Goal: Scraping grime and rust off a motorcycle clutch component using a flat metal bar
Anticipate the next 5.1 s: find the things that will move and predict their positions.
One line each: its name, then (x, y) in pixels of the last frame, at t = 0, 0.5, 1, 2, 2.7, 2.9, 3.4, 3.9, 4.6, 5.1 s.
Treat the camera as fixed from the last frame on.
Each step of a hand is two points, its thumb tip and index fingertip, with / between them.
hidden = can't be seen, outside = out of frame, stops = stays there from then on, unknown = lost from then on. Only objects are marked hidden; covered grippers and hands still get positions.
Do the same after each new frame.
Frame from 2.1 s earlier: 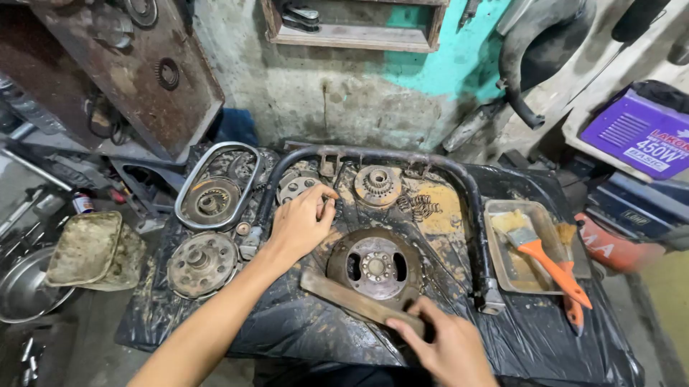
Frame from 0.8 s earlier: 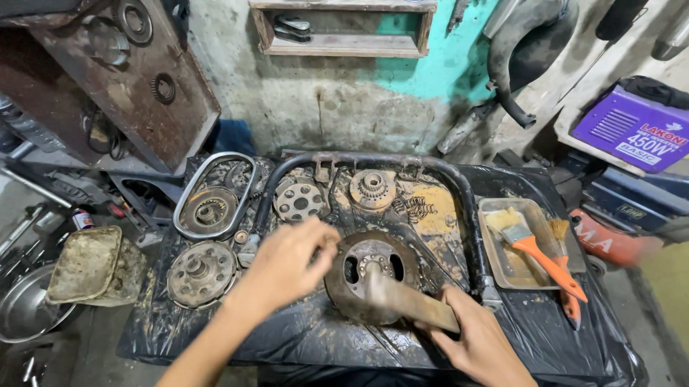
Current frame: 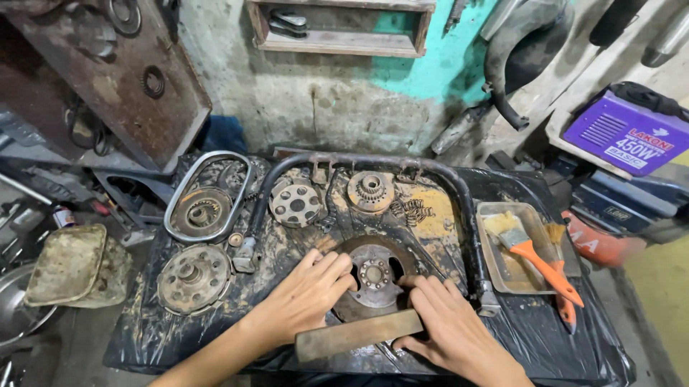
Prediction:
flat brownish scraping bar: (361, 334) (362, 362) (394, 357) (381, 190) (388, 217) (374, 247) (366, 241) (369, 240) (372, 234) (368, 244)
large rusty round clutch drum: (374, 276) (379, 295) (375, 294) (369, 264) (368, 277) stops
left hand: (349, 298)/(346, 287) (372, 353)/(358, 302) (371, 323)/(353, 291) (350, 224)/(343, 237) (321, 197)/(326, 203) (309, 189)/(313, 183) (337, 213)/(342, 209) stops
right hand: (389, 345)/(407, 303) (411, 351)/(418, 320) (413, 306)/(433, 304) (387, 245)/(404, 231) (414, 237)/(433, 232) (408, 233)/(415, 236) (391, 243)/(400, 231) (389, 243)/(403, 230) (408, 231)/(424, 221) (394, 241)/(408, 228)

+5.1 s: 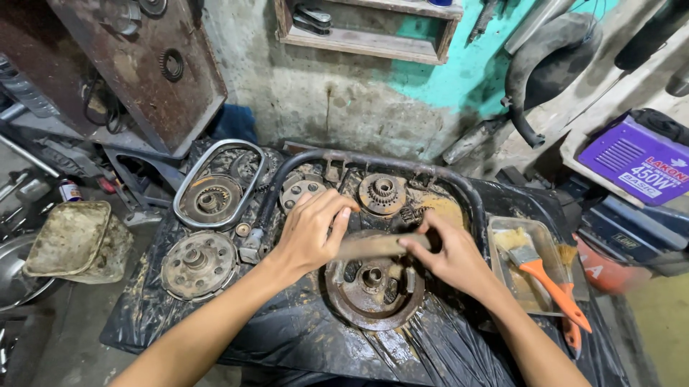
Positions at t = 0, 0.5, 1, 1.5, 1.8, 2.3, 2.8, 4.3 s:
flat brownish scraping bar: (377, 246) (376, 256) (377, 237) (373, 235) (374, 233) (368, 236) (372, 231) (374, 236)
left hand: (348, 209)/(355, 210) (348, 212)/(356, 213) (359, 217)/(362, 216) (365, 224)/(365, 223) (367, 224)/(371, 221) (347, 227)/(366, 217) (345, 229)/(367, 220) (358, 229)/(372, 223)
right hand: (404, 246)/(419, 234) (407, 248)/(421, 238) (416, 252)/(405, 241) (416, 242)/(408, 245) (422, 240)/(412, 244) (420, 249)/(405, 244) (421, 245)/(400, 236) (409, 250)/(415, 249)

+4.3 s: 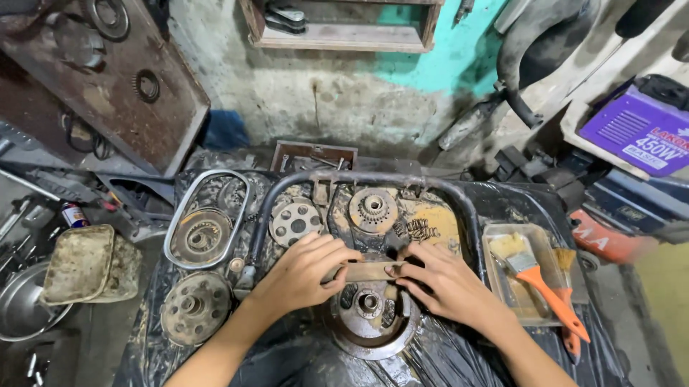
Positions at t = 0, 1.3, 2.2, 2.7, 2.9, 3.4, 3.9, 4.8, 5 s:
left hand: (346, 267)/(359, 260) (348, 275)/(355, 267) (350, 271)/(346, 269) (348, 264)/(343, 265) (350, 266)/(348, 264) (354, 268)/(352, 267) (352, 262)/(353, 261) (340, 253)/(344, 254) (340, 254)/(345, 256)
right hand: (399, 282)/(406, 280) (400, 285)/(401, 284) (403, 286)/(386, 282) (413, 282)/(400, 273) (401, 286)/(380, 274) (412, 285)/(392, 277) (422, 281)/(406, 271) (417, 283)/(401, 275) (405, 290)/(381, 277)

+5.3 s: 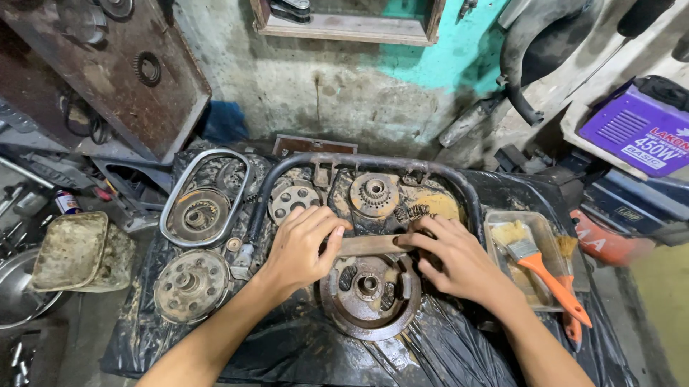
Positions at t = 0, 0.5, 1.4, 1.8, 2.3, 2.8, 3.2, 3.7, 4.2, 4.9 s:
right hand: (419, 262)/(404, 246) (419, 265)/(400, 254) (421, 263)/(400, 246) (418, 267)/(399, 253) (418, 263)/(397, 248) (415, 266)/(392, 251) (409, 267)/(375, 252) (408, 269)/(375, 252) (407, 270)/(378, 254) (423, 265)/(396, 246)

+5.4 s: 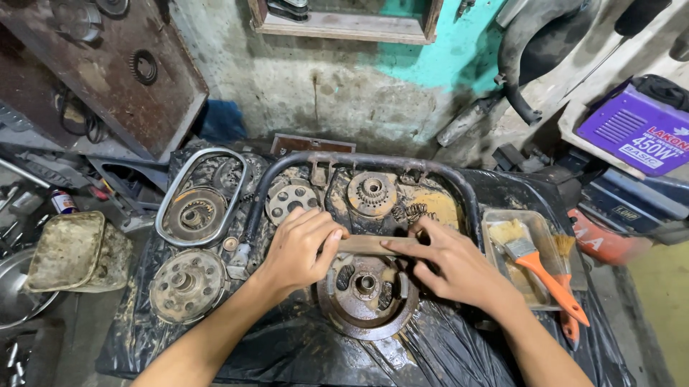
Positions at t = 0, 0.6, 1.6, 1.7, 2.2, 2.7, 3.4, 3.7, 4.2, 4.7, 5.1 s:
flat brownish scraping bar: (364, 244) (366, 242) (360, 246) (355, 246) (358, 246) (378, 238) (382, 254) (375, 258) (380, 255) (375, 255) (381, 253)
left hand: (341, 232)/(341, 238) (341, 232)/(341, 238) (310, 217)/(316, 210) (310, 216)/(315, 209) (317, 218)/(318, 212) stops
right hand: (417, 261)/(390, 248) (421, 260)/(393, 246) (413, 263)/(382, 248) (407, 267)/(375, 251) (399, 262)/(385, 244) (425, 226)/(427, 226) (421, 222)/(424, 237) (421, 227)/(423, 241) (428, 229)/(433, 235) (424, 232)/(429, 229) (424, 226)/(427, 218)

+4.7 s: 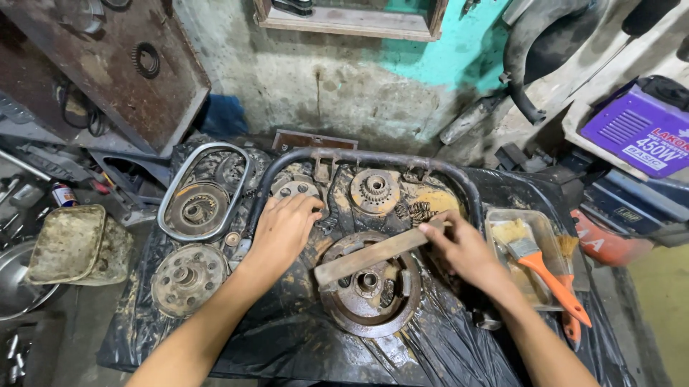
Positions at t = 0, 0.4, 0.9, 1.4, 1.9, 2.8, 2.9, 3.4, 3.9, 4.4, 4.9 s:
flat brownish scraping bar: (378, 253) (384, 251) (383, 250) (366, 262) (357, 266) (362, 263) (350, 269) (363, 263) (366, 258) (383, 249) (380, 252)
right hand: (427, 230)/(433, 228) (427, 225)/(430, 217) (426, 225)/(427, 217) (414, 242)/(415, 231) (403, 247)/(404, 235) (410, 245)/(411, 233) (399, 251)/(399, 238) (410, 246)/(413, 234) (414, 240)/(416, 228) (431, 231)/(434, 220) (428, 232)/(432, 219)

